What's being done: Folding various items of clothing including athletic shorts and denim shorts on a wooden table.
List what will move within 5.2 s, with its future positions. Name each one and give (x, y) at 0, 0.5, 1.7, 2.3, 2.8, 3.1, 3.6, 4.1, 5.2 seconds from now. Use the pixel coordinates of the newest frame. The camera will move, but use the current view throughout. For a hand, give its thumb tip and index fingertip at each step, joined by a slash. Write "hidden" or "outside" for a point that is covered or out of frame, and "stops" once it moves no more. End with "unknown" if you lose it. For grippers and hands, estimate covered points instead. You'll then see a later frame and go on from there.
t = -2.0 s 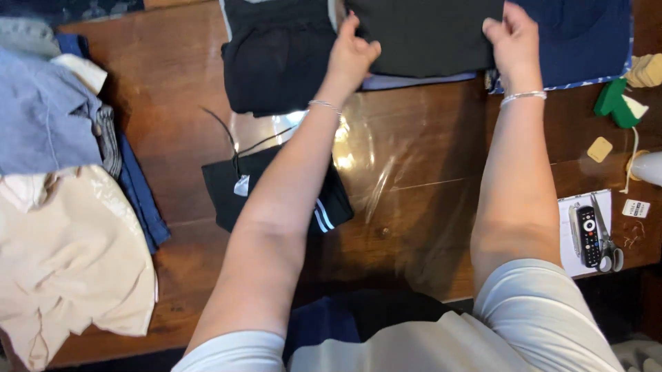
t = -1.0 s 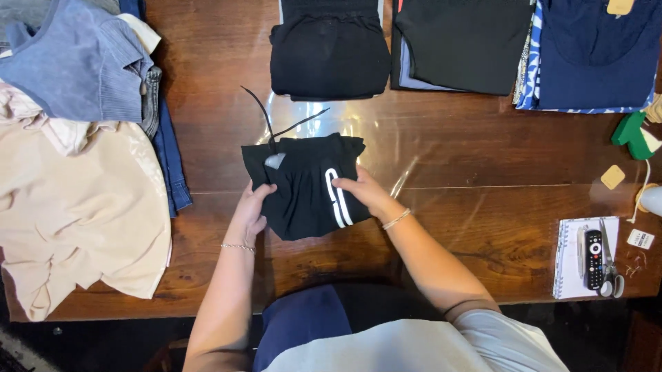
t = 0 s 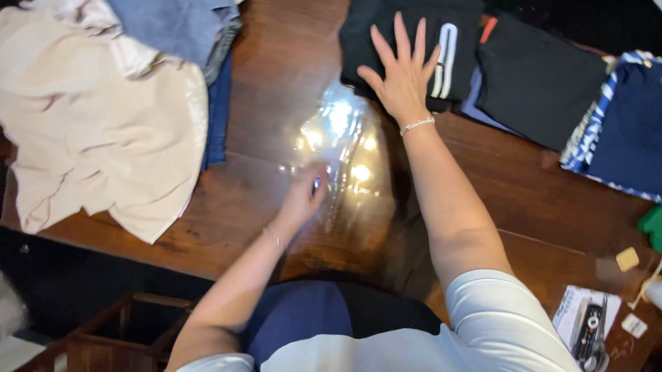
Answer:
blue-gray sports bra: (174, 25) (174, 25) (109, 12) (279, 252) (342, 234) (344, 242) (370, 315) (372, 371) (351, 226)
left hand: (324, 178)/(327, 171) (192, 142)/(194, 132) (166, 65)/(179, 71) (274, 247)/(278, 238) (306, 259)/(317, 233) (311, 246)/(312, 234) (351, 312)/(391, 291) (314, 306)/(316, 311) (300, 230)/(293, 216)
right hand: (362, 71)/(376, 34) (344, 120)/(366, 77) (251, 237)/(273, 217) (320, 267)/(320, 251) (381, 276)/(400, 255) (374, 287)/(388, 270) (397, 349)/(395, 342) outside (400, 265)/(414, 266)

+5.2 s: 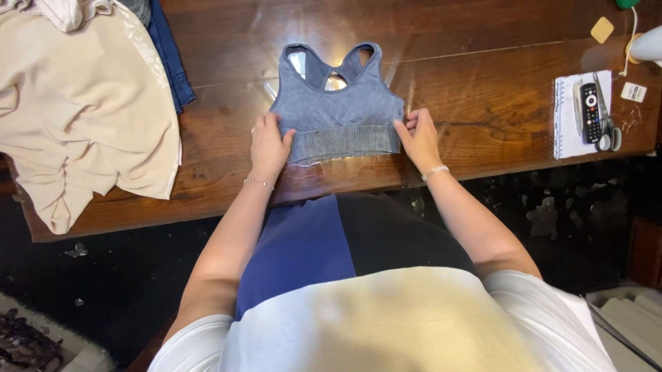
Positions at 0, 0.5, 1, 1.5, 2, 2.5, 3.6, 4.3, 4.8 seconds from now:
blue-gray sports bra: (336, 109) (336, 108) (338, 106) (339, 110) (342, 109) (341, 112) (336, 166) (340, 157) (324, 143)
left hand: (293, 132)/(281, 121) (282, 110)/(267, 100) (281, 111)/(268, 102) (283, 114)/(275, 105) (310, 158)/(310, 155) (337, 171)/(336, 151) (317, 146)/(320, 143) (325, 175)/(328, 154) (291, 134)/(306, 125)
right hand: (395, 124)/(408, 119) (388, 125)/(407, 118) (400, 124)/(406, 114) (378, 152)/(375, 143) (383, 150)/(388, 148) (370, 165)/(373, 144) (358, 189)/(354, 135) (345, 143)/(361, 134) (367, 143)/(356, 118)

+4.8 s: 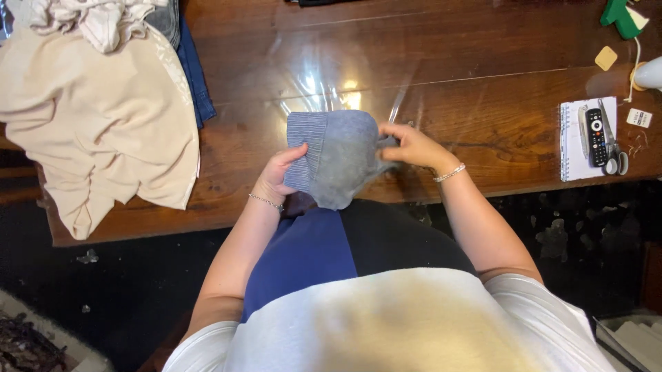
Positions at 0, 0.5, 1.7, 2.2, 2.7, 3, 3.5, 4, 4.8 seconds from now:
blue-gray sports bra: (336, 155) (335, 110) outside outside outside outside outside outside hidden
off-white denim shorts: (93, 21) (93, 21) (93, 21) (93, 21) outside outside (243, 96) (373, 92) (356, 99)
left hand: (306, 145)/(320, 138) (312, 116)/(319, 104) outside (193, 41)/(186, 23) outside outside (206, 98)/(169, 43) (241, 98)/(237, 93) (345, 162)/(343, 156)
right hand: (378, 156)/(368, 132) (363, 106)/(383, 78) outside outside (253, 68)/(253, 63) (143, 40)/outside (208, 67)/(212, 65) (541, 58)/(531, 33) (389, 159)/(389, 142)

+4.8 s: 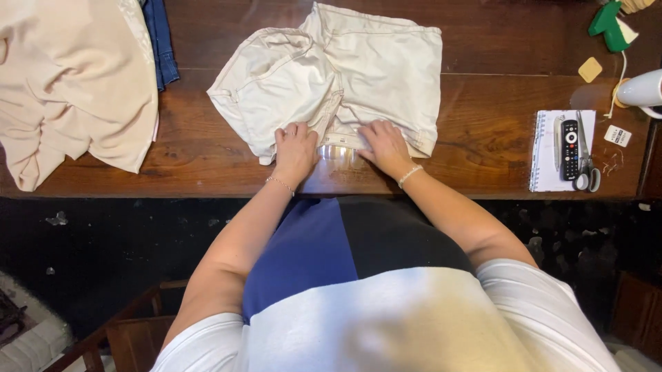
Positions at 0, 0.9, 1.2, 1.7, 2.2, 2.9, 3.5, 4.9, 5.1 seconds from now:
off-white denim shorts: (336, 85) (332, 86) (336, 84) (338, 85) (336, 85) (332, 87) (332, 95) (322, 88) (319, 86)
left hand: (314, 146)/(312, 140) (345, 126)/(333, 123) (341, 128)/(334, 125) (339, 122)/(337, 120) (336, 110)/(341, 114) (324, 113)/(336, 116) (343, 187)/(342, 153) (332, 140)/(333, 140) (328, 139)/(329, 138)
right hand: (359, 149)/(361, 131) (339, 124)/(342, 121) (344, 124)/(344, 111) (344, 125)/(345, 113) (339, 123)/(344, 116) (343, 136)/(343, 131) (353, 164)/(359, 155) (339, 153)/(334, 147) (333, 151)/(332, 150)

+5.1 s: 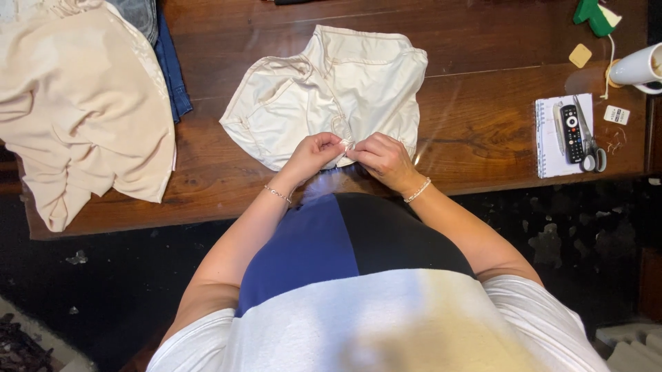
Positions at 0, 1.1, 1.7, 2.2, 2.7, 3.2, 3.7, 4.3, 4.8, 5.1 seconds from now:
off-white denim shorts: (331, 98) (323, 99) (322, 97) (322, 96) (322, 100) (304, 88) (306, 151) (316, 50) (317, 111) (319, 115)
left hand: (343, 147)/(344, 146) (333, 145)/(335, 144) (337, 153)/(336, 142) (333, 148)/(334, 144) (309, 151)/(309, 138) (166, 128)/(163, 112) (110, 146)/(155, 150) (167, 82)/(151, 77) (160, 65)/(159, 13) (230, 86)/(216, 43)
right hand: (353, 156)/(351, 157) (345, 159)/(342, 157) (340, 153)/(340, 153) (339, 148)/(336, 137) (343, 131)/(338, 130) (435, 85)/(417, 72) (500, 65)/(475, 84) (459, 77)/(488, 60) (501, 9)/outside (435, 47)/(439, 24)

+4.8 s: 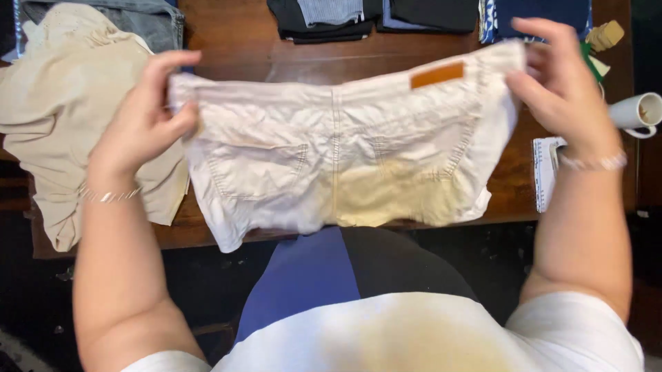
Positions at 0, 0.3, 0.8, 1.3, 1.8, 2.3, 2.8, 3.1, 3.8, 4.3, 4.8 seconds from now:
off-white denim shorts: (336, 155) (329, 150) (328, 144) (338, 144) (338, 146) stops
left hand: (195, 110)/(199, 66) (247, 120)/(237, 82) (238, 179)/(236, 183) (240, 180)/(230, 188) (242, 175)/(241, 181) (245, 165)/(243, 165) (245, 193)/(233, 202) (333, 208)/(332, 210) (331, 235)/(327, 235) (329, 161)/(323, 138) (274, 135)/(259, 118)
right hand: (506, 76)/(510, 33) (440, 93)/(443, 74) (427, 158)/(441, 155) (449, 148)/(461, 144) (452, 151)/(455, 150) (457, 138)/(459, 143) (450, 162)/(455, 171) (369, 202)/(373, 202) (383, 222)/(390, 225) (350, 160)/(353, 132) (377, 126)/(392, 101)

